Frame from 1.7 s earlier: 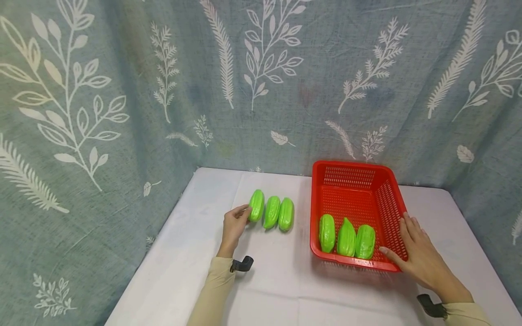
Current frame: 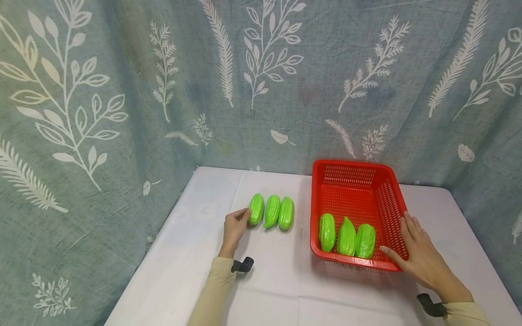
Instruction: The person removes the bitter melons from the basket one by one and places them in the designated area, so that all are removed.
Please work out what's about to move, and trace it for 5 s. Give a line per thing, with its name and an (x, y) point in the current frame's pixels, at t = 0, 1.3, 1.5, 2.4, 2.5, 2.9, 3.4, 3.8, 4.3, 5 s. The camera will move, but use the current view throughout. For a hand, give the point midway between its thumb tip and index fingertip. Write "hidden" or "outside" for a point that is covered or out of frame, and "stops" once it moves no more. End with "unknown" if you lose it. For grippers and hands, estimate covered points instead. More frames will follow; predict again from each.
left hand: (240, 209) (243, 209) (243, 209) (245, 208) (245, 208) (245, 209) (240, 205) (237, 200) (242, 194) (270, 182)

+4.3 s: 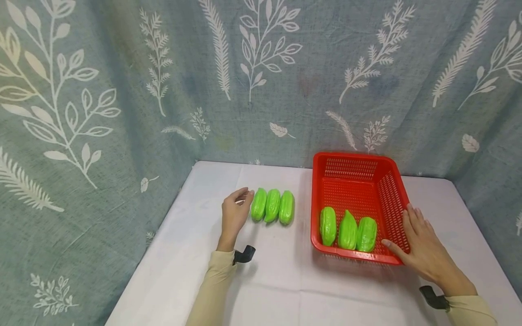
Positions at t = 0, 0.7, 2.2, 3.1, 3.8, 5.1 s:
left hand: (241, 190) (269, 178) (346, 186) (360, 209) (364, 224) unknown

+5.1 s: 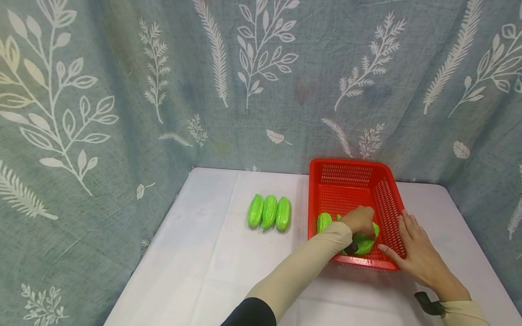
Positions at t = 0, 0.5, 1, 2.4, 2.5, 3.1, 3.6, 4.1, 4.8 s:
green bitter melon: hidden (371, 231) (369, 225) (348, 211) (346, 210) (328, 210) (314, 205) (293, 199) (265, 191)

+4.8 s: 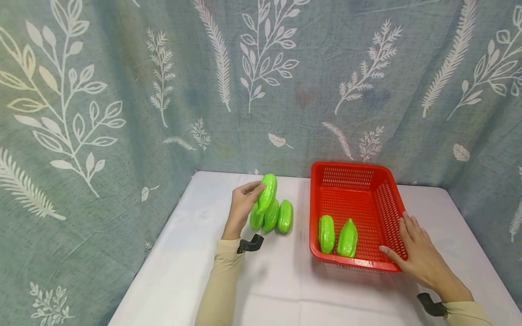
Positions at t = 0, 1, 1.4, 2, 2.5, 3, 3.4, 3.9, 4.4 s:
green bitter melon: (256, 218) (256, 218) (256, 218) (256, 218) (262, 215) (268, 216) (269, 216) stops
green bitter melon: (267, 193) (244, 196) (241, 200) (243, 208) (248, 211) (254, 213) (255, 213) stops
green bitter melon: (271, 216) (271, 216) (271, 216) (271, 216) (275, 215) (281, 217) (282, 217) stops
green bitter melon: (285, 216) (285, 216) (285, 216) (285, 216) (288, 216) (294, 218) (295, 218) stops
left hand: (254, 183) (230, 187) (229, 192) (231, 199) (237, 202) (242, 204) (244, 204) stops

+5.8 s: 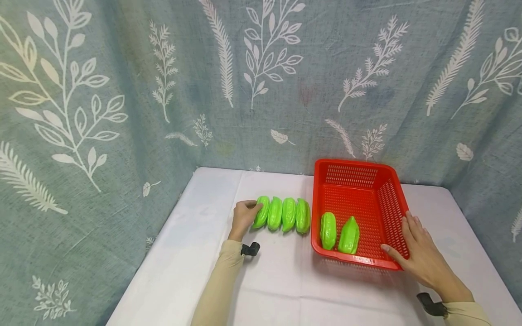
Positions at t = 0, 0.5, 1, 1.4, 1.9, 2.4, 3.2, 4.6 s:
left hand: (250, 203) (250, 203) (242, 197) (244, 195) (254, 190) (261, 190) (294, 198) (339, 222)

